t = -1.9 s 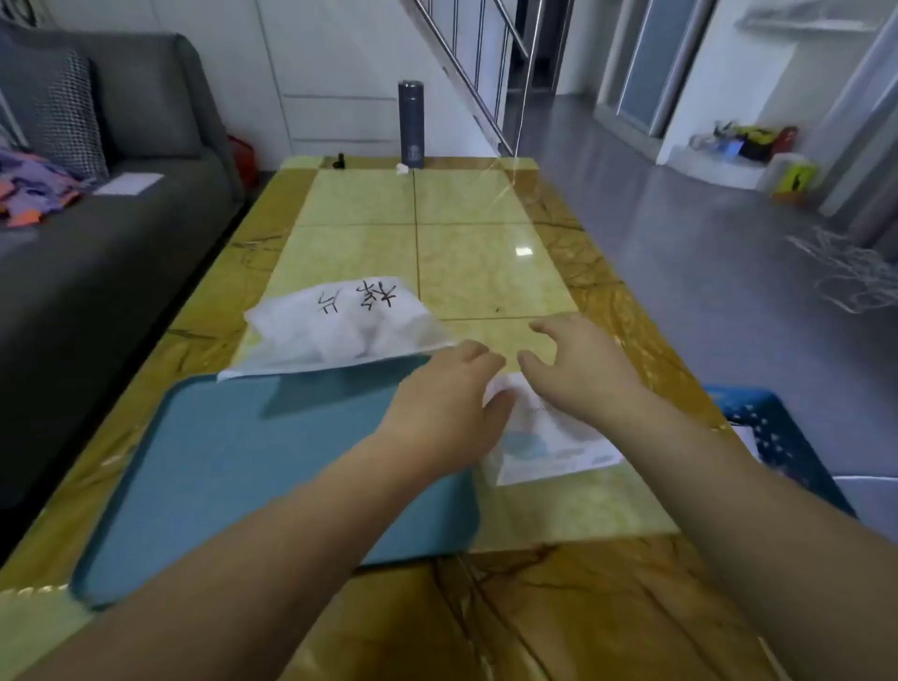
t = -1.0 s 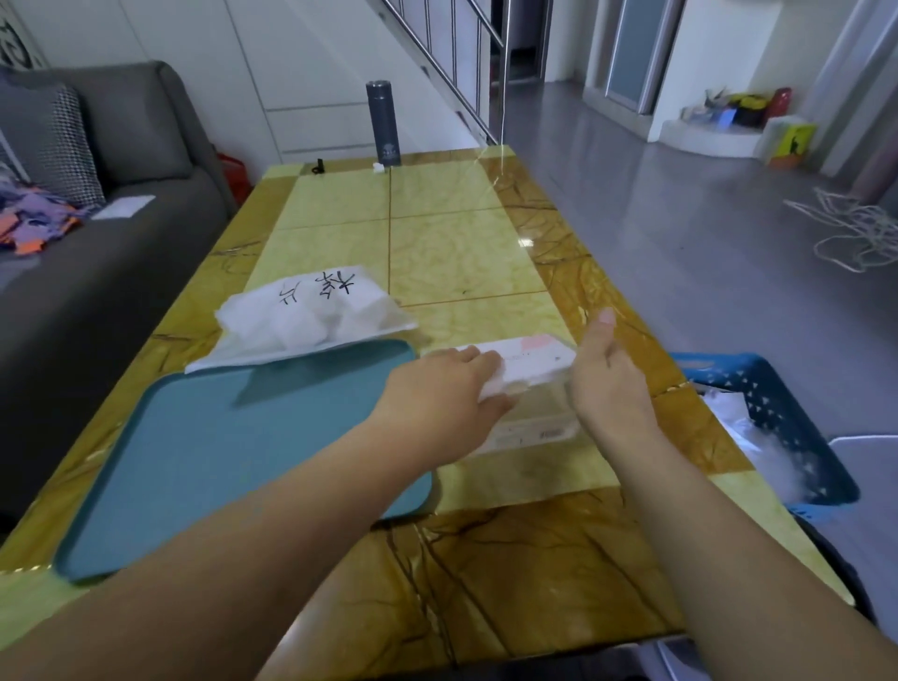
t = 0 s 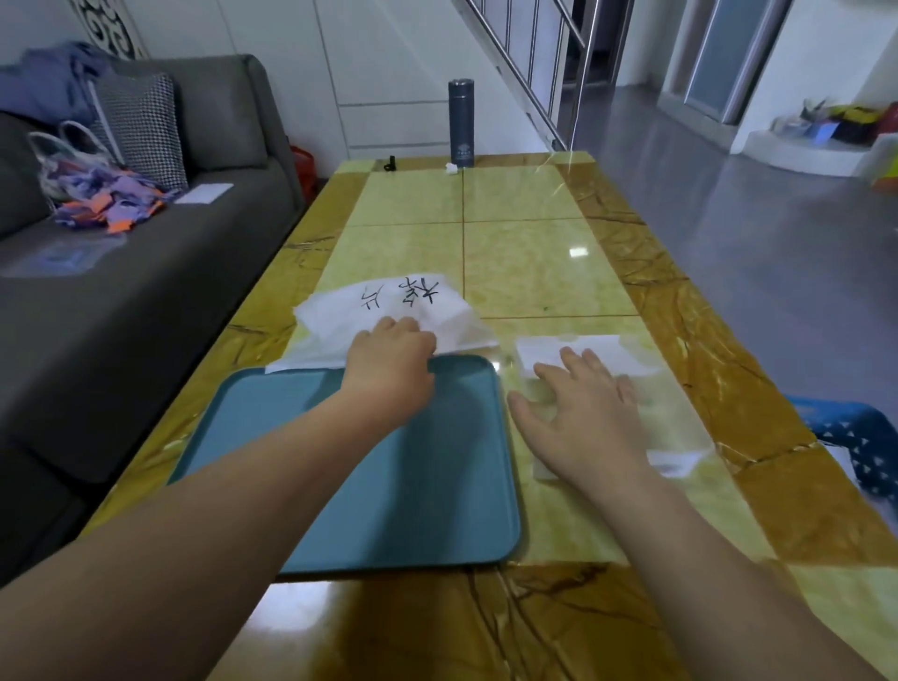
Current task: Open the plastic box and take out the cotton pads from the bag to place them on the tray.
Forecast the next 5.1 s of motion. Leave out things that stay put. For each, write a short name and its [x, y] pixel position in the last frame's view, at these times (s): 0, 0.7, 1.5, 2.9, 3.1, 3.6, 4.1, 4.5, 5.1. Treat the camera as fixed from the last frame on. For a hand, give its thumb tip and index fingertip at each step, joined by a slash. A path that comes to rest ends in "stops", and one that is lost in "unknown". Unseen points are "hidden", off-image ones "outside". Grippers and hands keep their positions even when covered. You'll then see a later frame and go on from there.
clear plastic box with white lid: [617, 414] [590, 438] stops
translucent bag with black writing: [379, 317] [375, 307] [338, 378] [361, 408] [356, 410] [350, 428] [355, 442] [355, 450] [375, 444]
left hand: [422, 367]/[424, 351] [362, 351]/[380, 324] [317, 405]/[324, 405] [277, 383]/[283, 393] [217, 392]/[224, 399] [356, 447]/[382, 422] [414, 474]/[373, 381] [429, 500]/[394, 390] [432, 490]/[412, 412]
right hand: [514, 388]/[532, 359] [452, 381]/[460, 340] [441, 374]/[452, 342] [483, 385]/[484, 396] [506, 377]/[511, 386] [440, 416]/[439, 423] [410, 397]/[424, 375] [389, 397]/[404, 421] [423, 391]/[406, 399]

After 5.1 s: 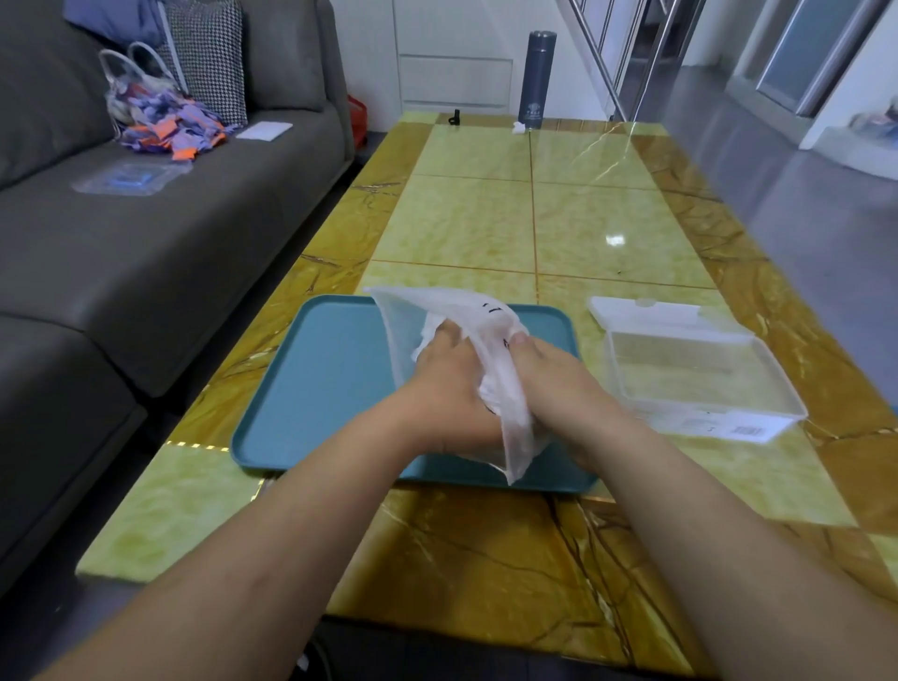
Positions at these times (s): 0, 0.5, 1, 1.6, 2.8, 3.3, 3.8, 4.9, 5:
translucent bag with black writing: [474, 368] [535, 319] [522, 350] [519, 364] [563, 324] [586, 276] [574, 302] [662, 244] [659, 245]
pile of white cotton pads: [463, 368] [474, 334] [469, 360] [478, 383] [438, 379] [414, 382] [405, 380] [410, 376] [415, 376]
left hand: [523, 419]/[500, 347] [471, 361]/[463, 302] [519, 379]/[492, 291] [551, 348]/[533, 341] [478, 336]/[490, 311] [495, 377]/[540, 282] [554, 401]/[556, 381] [505, 352]/[522, 346] [518, 351]/[540, 327]
right hand: [522, 324]/[495, 334] [601, 290]/[578, 331] [535, 274]/[532, 342] [528, 282]/[518, 281] [599, 249]/[568, 290] [633, 218]/[588, 243] [613, 245]/[557, 275] [690, 247]/[656, 269] [686, 244]/[649, 264]

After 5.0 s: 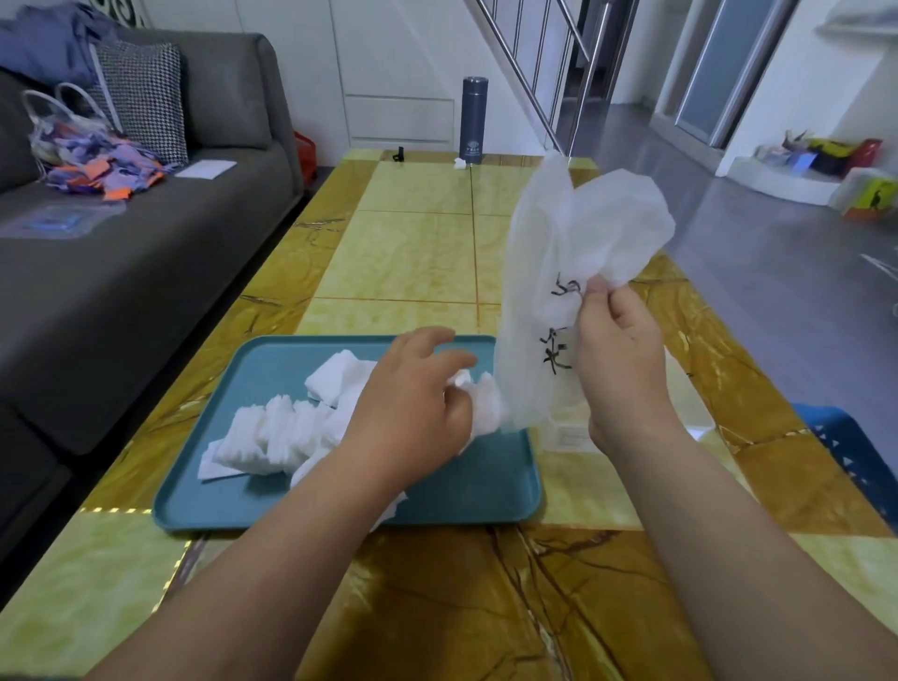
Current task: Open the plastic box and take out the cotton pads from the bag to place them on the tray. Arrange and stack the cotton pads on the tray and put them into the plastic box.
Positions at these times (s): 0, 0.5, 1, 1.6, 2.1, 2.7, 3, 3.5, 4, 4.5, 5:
translucent bag with black writing: [564, 281] [598, 267] [520, 341] [541, 347] [477, 257] [379, 277] [386, 290] stops
small stack of white cotton pads: hidden [510, 450] [510, 450] [510, 450] [510, 450] [510, 450] [510, 450] [504, 453] [512, 423] [488, 401] [486, 400]
left hand: [451, 385]/[471, 359] [490, 408]/[507, 380] [512, 402]/[492, 337] [512, 431]/[526, 383] [467, 341]/[453, 356] [453, 319]/[442, 297] [451, 312]/[449, 297] [455, 478]/[468, 443] [455, 469]/[466, 427] [457, 403]/[466, 421] [454, 402]/[463, 402]
right hand: [591, 278]/[561, 297] [637, 266]/[594, 296] [562, 278]/[514, 298] [590, 289]/[561, 315] [528, 280]/[526, 259] [501, 340]/[485, 320] [501, 384]/[485, 372] [505, 450]/[489, 403] [510, 435]/[508, 386] [495, 417]/[480, 414] [505, 408]/[480, 404]

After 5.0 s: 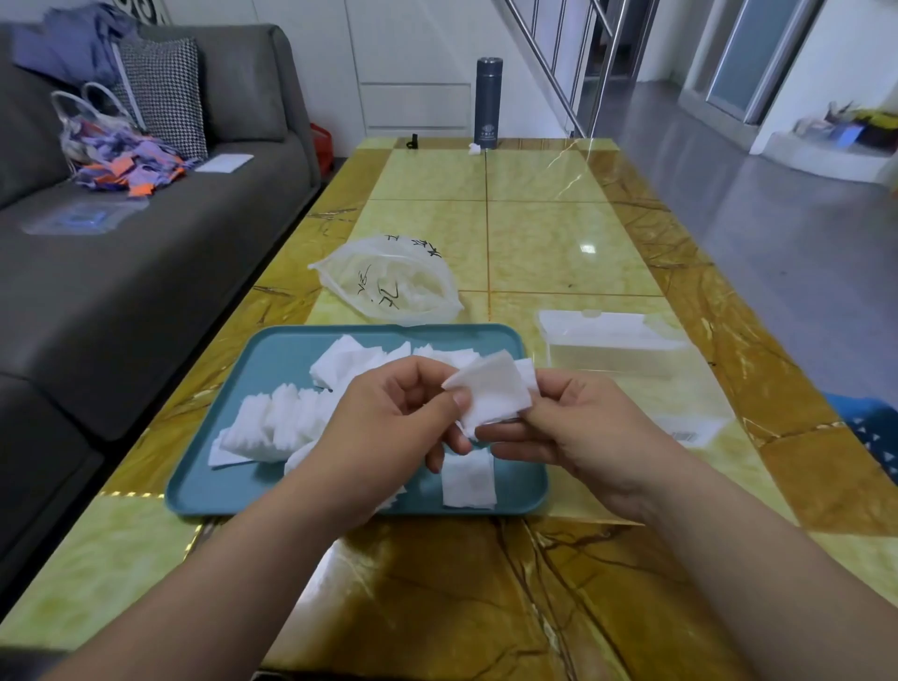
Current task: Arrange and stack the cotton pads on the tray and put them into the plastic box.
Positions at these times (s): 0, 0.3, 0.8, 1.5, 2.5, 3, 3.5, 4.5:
small stack of white cotton pads: [490, 390] [491, 402] [498, 411] [527, 398] [490, 413] [496, 420] [528, 376] [521, 374]
white square cotton pad: [469, 479] [469, 479] [469, 479] [483, 474] [488, 411] [496, 420] hidden hidden
left hand: [457, 392]/[466, 392] [459, 407]/[467, 410] [465, 415]/[475, 416] [477, 467]/[489, 424] [490, 411]/[475, 408] [480, 408]/[473, 414] [460, 384]/[462, 345] [474, 378]/[475, 384]
right hand: [511, 399]/[486, 394] [511, 409]/[475, 406] [516, 413]/[483, 408] [538, 385]/[514, 399] [504, 414]/[472, 411] [496, 409]/[480, 412] [536, 366]/[522, 369] [526, 364]/[511, 367]

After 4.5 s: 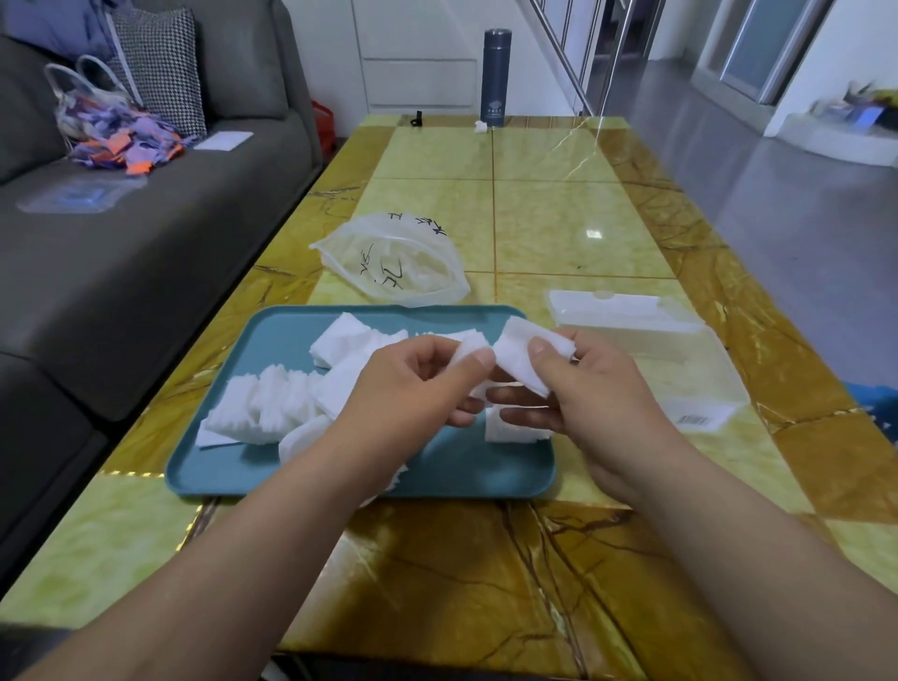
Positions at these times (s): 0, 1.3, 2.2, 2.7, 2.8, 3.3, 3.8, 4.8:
small stack of white cotton pads: [530, 354] [500, 375] [632, 353] [583, 358] [581, 362] [578, 371] stops
small stack of white cotton pads: [516, 424] [516, 424] [516, 424] [516, 424] [516, 424] [527, 408] [486, 373] [558, 366]
left hand: [482, 358]/[482, 365] [492, 388]/[485, 373] [597, 400]/[591, 387] [587, 414]/[585, 381] [569, 404]/[572, 374] [521, 420]/[518, 344] [502, 394]/[492, 384] [510, 417]/[514, 362]
right hand: [535, 344]/[519, 347] [498, 403]/[493, 371] [637, 350]/[639, 354] [586, 382]/[590, 334] [592, 387]/[590, 321] [617, 364]/[603, 313] [516, 379]/[514, 344] [578, 354]/[571, 346]

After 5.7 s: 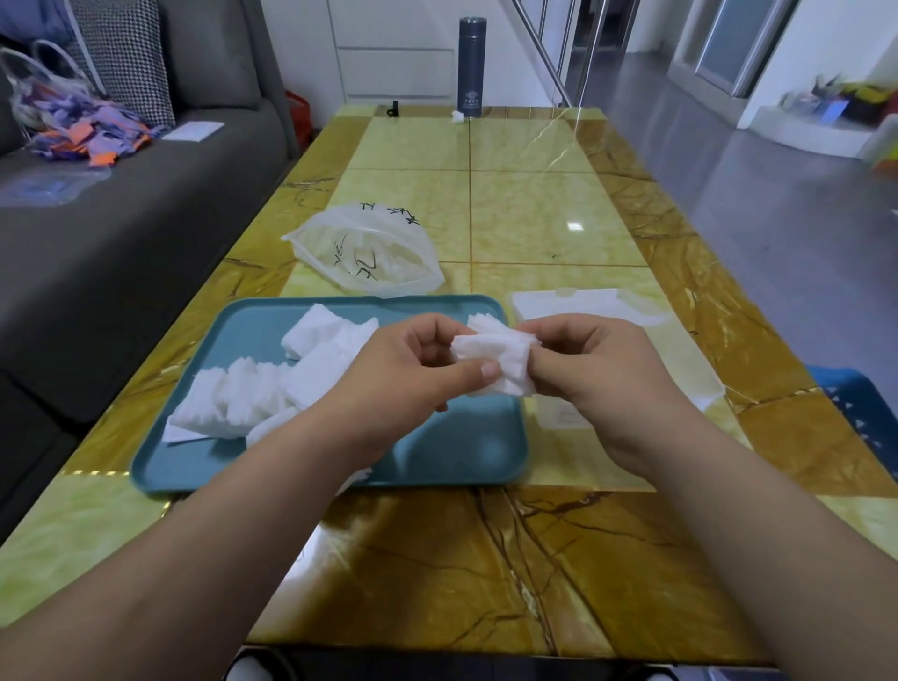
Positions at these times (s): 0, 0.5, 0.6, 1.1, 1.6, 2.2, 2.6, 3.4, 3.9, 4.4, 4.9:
small stack of white cotton pads: [495, 357] [496, 355] [509, 340] [644, 322] [568, 359] hidden hidden hidden hidden hidden hidden
small stack of white cotton pads: [438, 343] [438, 343] [438, 343] [438, 343] [438, 343] [476, 390] [458, 412] [481, 364] [516, 355] [517, 356] [476, 367]
left hand: [489, 371]/[483, 353] [498, 368]/[488, 340] [506, 359]/[493, 343] [576, 370]/[554, 319] [548, 365]/[543, 330] [463, 404]/[480, 378] [435, 403]/[461, 369] [468, 370]/[469, 362] [463, 387]/[463, 340] [465, 375]/[464, 367] [470, 377]/[463, 320]
right hand: [517, 356]/[511, 333] [503, 365]/[501, 342] [500, 367]/[509, 339] [647, 328]/[678, 350] [594, 374]/[577, 369] [560, 341]/[518, 323] [528, 365]/[493, 357] [497, 365]/[497, 336] [536, 347]/[530, 327] [536, 345]/[529, 325] [511, 364]/[502, 343]

